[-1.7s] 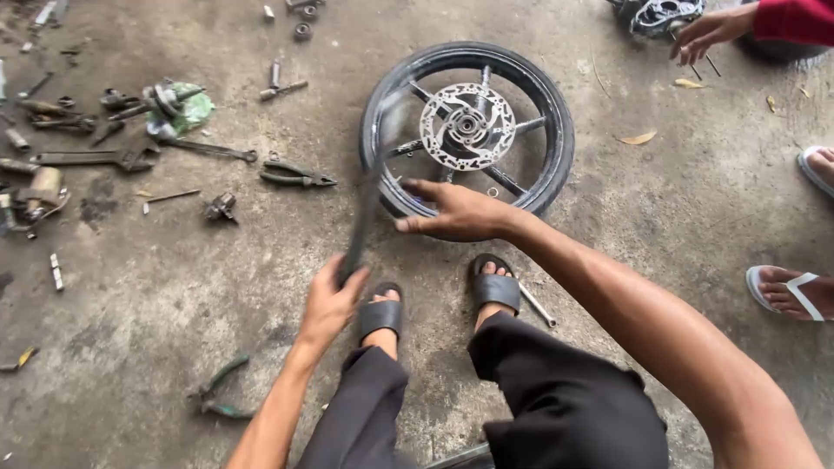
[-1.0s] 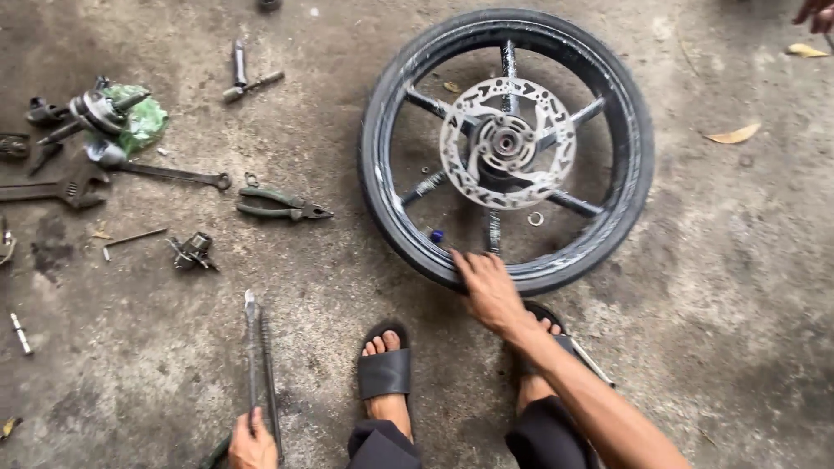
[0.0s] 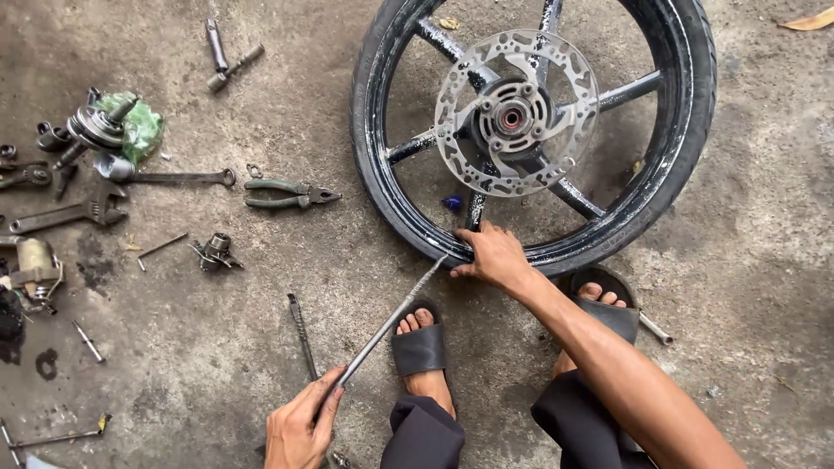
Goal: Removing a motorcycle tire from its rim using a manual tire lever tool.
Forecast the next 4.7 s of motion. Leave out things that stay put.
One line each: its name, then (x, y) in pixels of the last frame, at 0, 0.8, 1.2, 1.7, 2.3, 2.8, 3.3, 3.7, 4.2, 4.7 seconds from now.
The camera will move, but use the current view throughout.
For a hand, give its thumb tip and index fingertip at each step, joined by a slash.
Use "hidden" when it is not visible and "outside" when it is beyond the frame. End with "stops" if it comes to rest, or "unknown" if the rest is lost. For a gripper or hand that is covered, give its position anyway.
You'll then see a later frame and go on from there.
black motorcycle wheel with tire and brake disc: (521, 115) (527, 129) (530, 140) (525, 126) (532, 137) (517, 136) (543, 142) (545, 145) (549, 144) (529, 144)
steel tire lever: (375, 341) (386, 283) (384, 264) (405, 298) (340, 326) (338, 278) stops
steel tire lever: (308, 358) (308, 358) (308, 358) (308, 358) (308, 358) (305, 368) (375, 340) (362, 344) (376, 328) (401, 337)
left hand: (337, 395)/(340, 369) (377, 385)/(383, 363) (380, 367)/(383, 344) (390, 344)/(389, 342) (380, 347)/(371, 346) (323, 385)/(313, 387) (352, 383)/(365, 373) (319, 401)/(331, 377) (341, 370)/(348, 359) (373, 392)/(381, 367)
right hand: (454, 278)/(455, 228) (458, 284)/(467, 237) (462, 285)/(473, 243) (460, 278)/(472, 238) (467, 286)/(476, 251) (418, 246)/(425, 212) (397, 235)/(423, 220) (399, 249)/(424, 231) (402, 249)/(434, 229) (389, 241)/(423, 228)

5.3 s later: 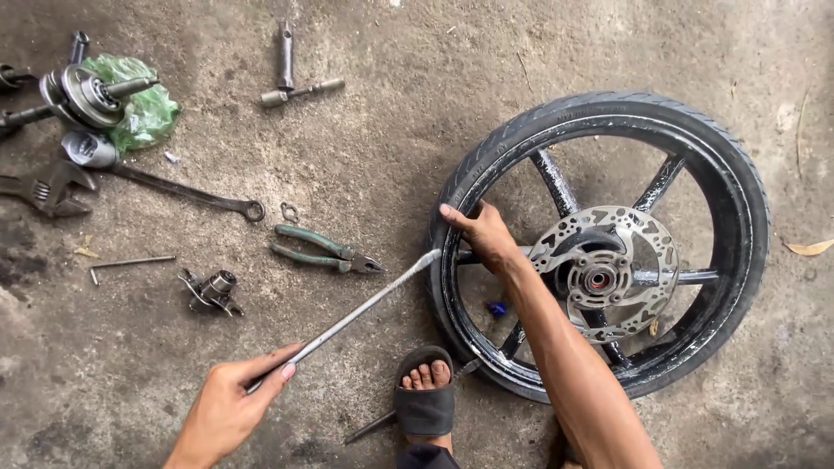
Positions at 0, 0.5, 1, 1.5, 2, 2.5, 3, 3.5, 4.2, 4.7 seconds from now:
black motorcycle wheel with tire and brake disc: (599, 263) (613, 256) (602, 252) (596, 245) (598, 255) (591, 255) (605, 248) (596, 259) (603, 257) (581, 252)
steel tire lever: (341, 323) (353, 275) (338, 253) (334, 234) (288, 275) (350, 127) stops
left hand: (288, 381)/(299, 351) (300, 305)/(310, 284) (267, 267)/(273, 256) (276, 206)/(267, 214) (283, 277)/(274, 264) (426, 127)/(421, 139) (477, 96)/(460, 132) (603, 57)/(557, 85) (619, 60)/(569, 93) (744, 111)/(678, 114)
right hand: (443, 212)/(449, 213) (440, 201)/(456, 206) (567, 132)/(584, 139) (546, 91)/(546, 114) (525, 99)/(526, 135) (521, 98)/(522, 136) (523, 91)/(524, 133) (731, 84)/(699, 149) (725, 104)/(698, 157) (766, 216)/(717, 244)

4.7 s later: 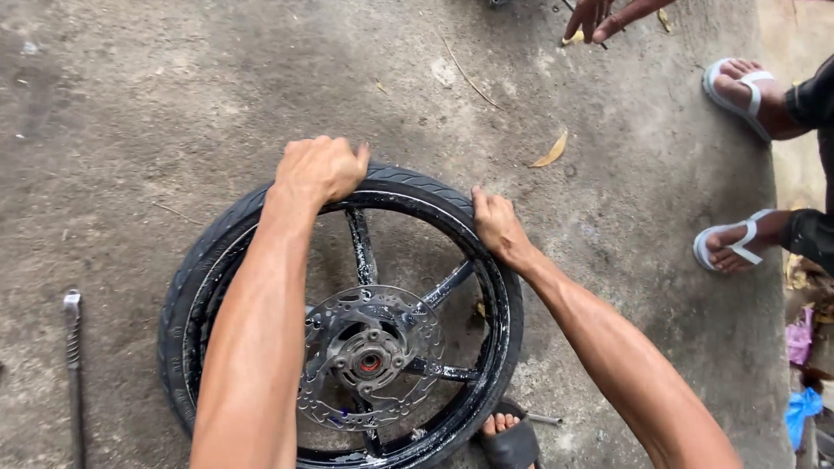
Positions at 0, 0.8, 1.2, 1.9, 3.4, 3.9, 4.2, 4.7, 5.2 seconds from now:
black motorcycle wheel with tire and brake disc: (358, 339) (347, 333) (364, 333) (367, 313) (349, 290) (364, 288) (360, 300) (355, 306) (349, 309)
left hand: (364, 148)/(337, 169) (351, 132)/(316, 173) (178, 279)/(171, 277) outside/(177, 465) (422, 449)/(406, 407) (423, 449)/(409, 410) outside outside outside
right hand: (474, 188)/(471, 223) (518, 253)/(508, 287) (534, 327)/(504, 344) (530, 370)/(534, 347) (450, 446)/(447, 402) (449, 443)/(443, 401) (447, 457)/(424, 414) outside/(405, 417) outside/(407, 430)

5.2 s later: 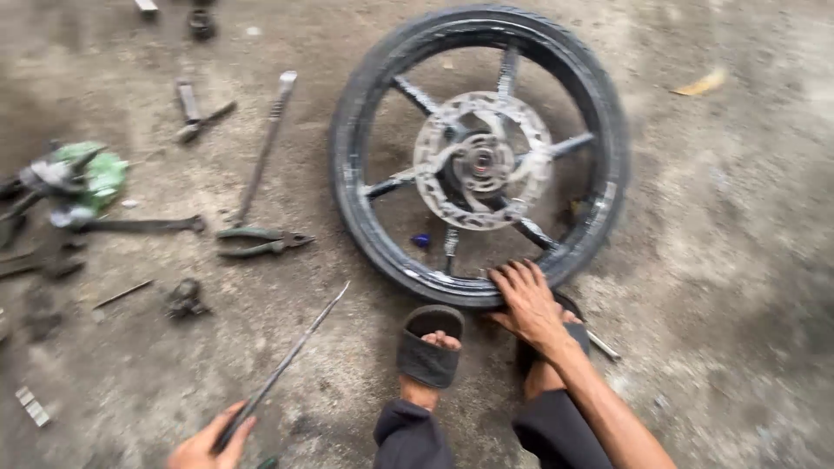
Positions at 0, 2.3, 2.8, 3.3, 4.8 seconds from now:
black motorcycle wheel with tire and brake disc: (482, 159) (525, 183) (499, 181) (481, 191) (480, 182)
steel tire lever: (281, 367) hidden hidden (288, 330) (318, 270)
right hand: (493, 318)/(492, 269) (680, 233)/(657, 232) (609, 269)/(590, 264) (606, 273)/(617, 269) (625, 224)/(624, 217)

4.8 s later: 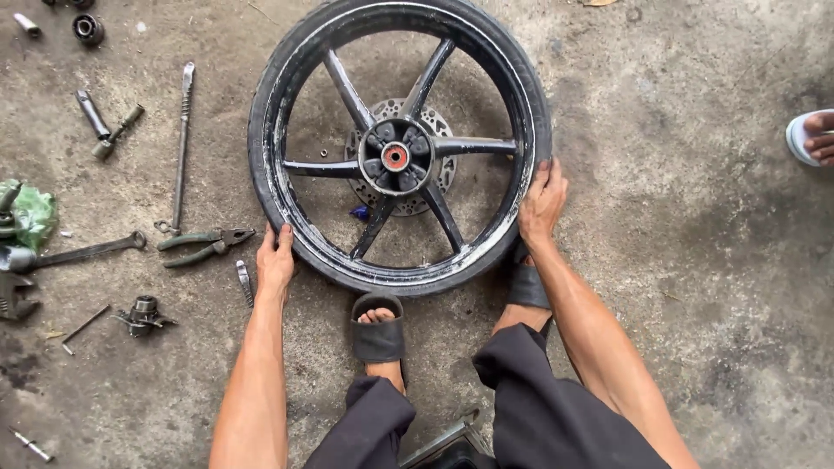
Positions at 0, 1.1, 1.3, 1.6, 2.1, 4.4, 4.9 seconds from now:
black motorcycle wheel with tire and brake disc: (397, 152) (419, 162) (425, 139) (406, 142) (403, 139) hidden (405, 201)
steel tire lever: (246, 287) (246, 287) (246, 287) (264, 335) (265, 320) (311, 347) hidden
left hand: (288, 224)/(272, 223) (295, 252)/(277, 247) (292, 312)/(265, 309) (297, 394)/(282, 388) (280, 379)/(279, 383) (299, 387)/(294, 394) (260, 232)/(286, 242)
right hand: (543, 164)/(547, 154) (542, 178)/(542, 164) (539, 164)/(541, 150) (521, 157)/(538, 149) (535, 162)/(545, 149) unknown

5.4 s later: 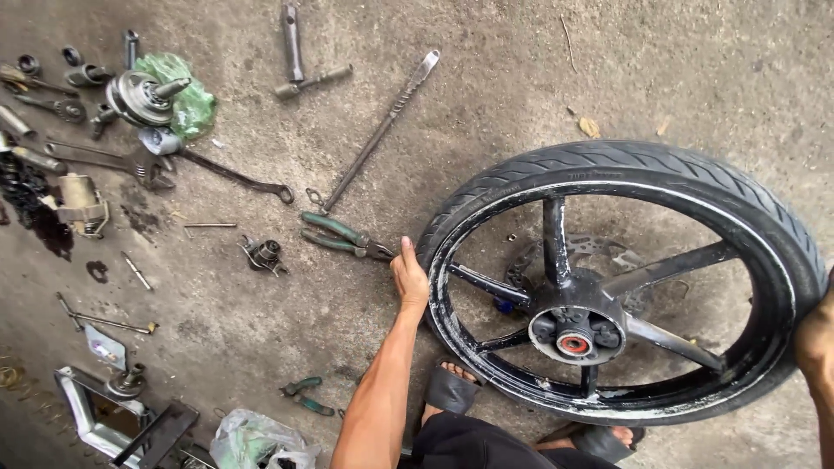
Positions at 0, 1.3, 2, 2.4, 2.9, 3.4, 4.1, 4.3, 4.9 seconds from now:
black motorcycle wheel with tire and brake disc: (586, 306) (589, 305) (606, 304) (598, 305) (591, 303) (593, 305) (585, 292) (586, 254) (586, 263)
left hand: (406, 241)/(421, 263) (469, 141)/(453, 184) (715, 112)/(627, 139) (687, 109)/(608, 124) (783, 148)/(689, 143) (776, 144)/(685, 140) (811, 66)/(721, 70) (706, 122)/(749, 69) (420, 235)/(425, 236)
right hand: outside/(796, 266) (795, 246)/(747, 292) (780, 233)/(736, 276) (797, 216)/(747, 263) (809, 210)/(750, 257) (831, 209)/(756, 249) outside/(756, 317) (783, 363)/(776, 344) (705, 393)/(658, 354)

